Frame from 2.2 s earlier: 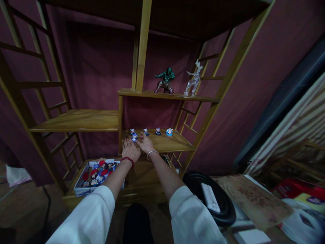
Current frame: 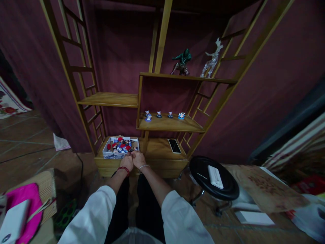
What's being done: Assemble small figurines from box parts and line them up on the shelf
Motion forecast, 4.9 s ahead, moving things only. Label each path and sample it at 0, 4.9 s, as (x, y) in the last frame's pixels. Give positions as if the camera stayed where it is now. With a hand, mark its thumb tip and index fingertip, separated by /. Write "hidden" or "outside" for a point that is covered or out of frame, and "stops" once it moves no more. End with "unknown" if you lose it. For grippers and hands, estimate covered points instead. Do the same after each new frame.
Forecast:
right hand: (134, 155)/(130, 154) (128, 146)/(124, 143)

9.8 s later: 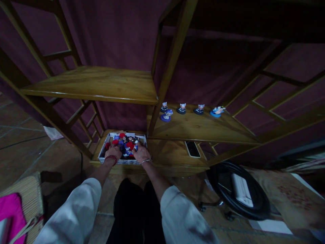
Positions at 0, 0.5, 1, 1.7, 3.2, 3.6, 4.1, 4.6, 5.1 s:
small white and purple figurine: (136, 145) (136, 145) (136, 144) (136, 144) (136, 147) (136, 146) (138, 153) (141, 165) (142, 183)
round purple figurine base: hidden hidden hidden hidden hidden hidden hidden (131, 167) (133, 194)
right hand: (134, 149)/(136, 146) (134, 149)/(136, 146) (134, 148)/(137, 146) (135, 149)/(136, 146) (135, 148)/(134, 144) (135, 148)/(134, 143) (138, 157)/(137, 151) (140, 169)/(139, 162) (142, 187)/(140, 177)

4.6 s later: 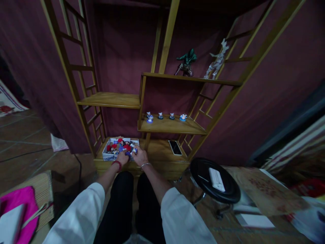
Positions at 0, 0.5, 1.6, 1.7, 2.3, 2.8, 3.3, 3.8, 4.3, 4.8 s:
small white and purple figurine: (135, 150) (135, 160) (134, 166) (133, 166) (132, 168) (137, 171) (138, 170) (140, 169) stops
round purple figurine base: (127, 154) (129, 167) (128, 171) (128, 171) (128, 172) (131, 176) (132, 174) stops
left hand: (128, 157)/(130, 152) (129, 172)/(132, 161) (129, 173)/(129, 166) (128, 173)/(128, 167) (126, 172)/(128, 172) (129, 171)/(133, 175) (130, 171)/(135, 175) (131, 171)/(135, 172) (131, 170)/(135, 171) (131, 169)/(136, 173)
right hand: (134, 153)/(133, 149) (135, 162)/(134, 157) (132, 169)/(132, 164) (132, 169)/(131, 164) (131, 171)/(130, 166) (135, 173)/(136, 167) (137, 173)/(137, 167) (138, 171)/(139, 165) stops

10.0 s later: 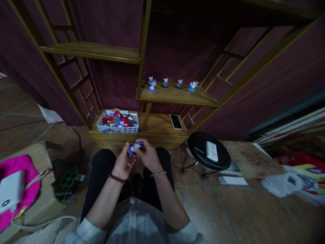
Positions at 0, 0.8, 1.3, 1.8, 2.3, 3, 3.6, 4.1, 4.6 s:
left hand: (129, 143)/(133, 150) (130, 144)/(134, 148) (131, 144)/(134, 147) (134, 146)/(136, 143) (137, 148)/(135, 141) (137, 149)/(136, 141) (136, 148)/(137, 145) (134, 146)/(136, 149) (133, 145)/(136, 150)

